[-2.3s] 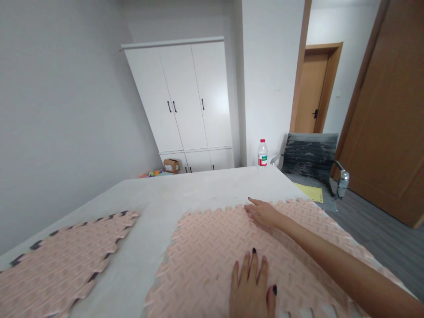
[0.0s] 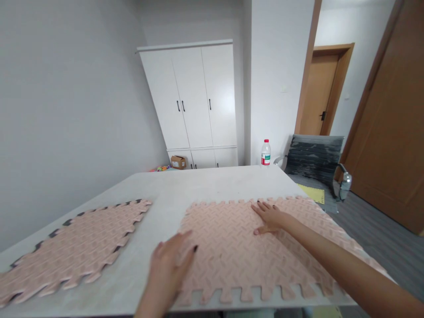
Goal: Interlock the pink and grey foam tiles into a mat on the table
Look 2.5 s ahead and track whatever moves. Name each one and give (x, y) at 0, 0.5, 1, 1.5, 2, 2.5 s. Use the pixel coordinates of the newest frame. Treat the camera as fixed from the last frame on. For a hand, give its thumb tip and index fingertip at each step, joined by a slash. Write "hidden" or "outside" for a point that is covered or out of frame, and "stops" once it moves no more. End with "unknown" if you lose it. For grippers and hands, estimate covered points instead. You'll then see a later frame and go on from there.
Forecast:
pink foam tile: (89, 241) (146, 202) (185, 175) (270, 183) stops
right hand: (255, 238)/(252, 207) (255, 237)/(252, 206) (281, 182)/(273, 185) (300, 184)/(303, 181) (300, 192)/(301, 189) (301, 193)/(299, 189)

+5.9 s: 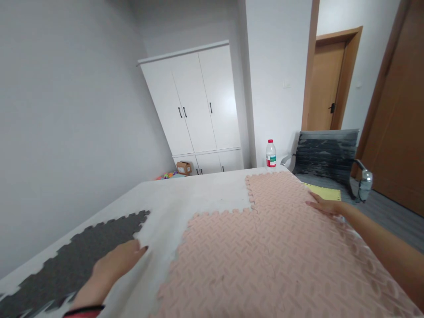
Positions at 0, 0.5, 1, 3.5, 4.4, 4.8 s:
dark grey foam tile: (83, 254) (140, 210) (185, 176) (226, 194) stops
right hand: (306, 200)/(311, 193) (305, 201)/(311, 193) (305, 202)/(311, 192) (276, 203)/(272, 196) (247, 207)/(248, 198) (249, 206)/(250, 199)

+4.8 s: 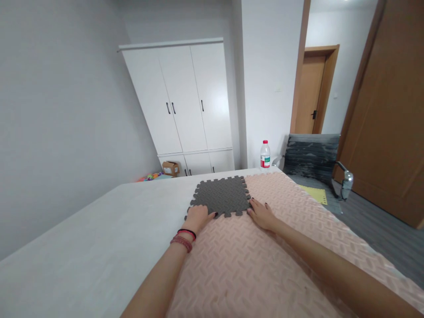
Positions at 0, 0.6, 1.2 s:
left hand: (215, 213)/(205, 214) (217, 214)/(207, 209) (224, 211)/(209, 211)

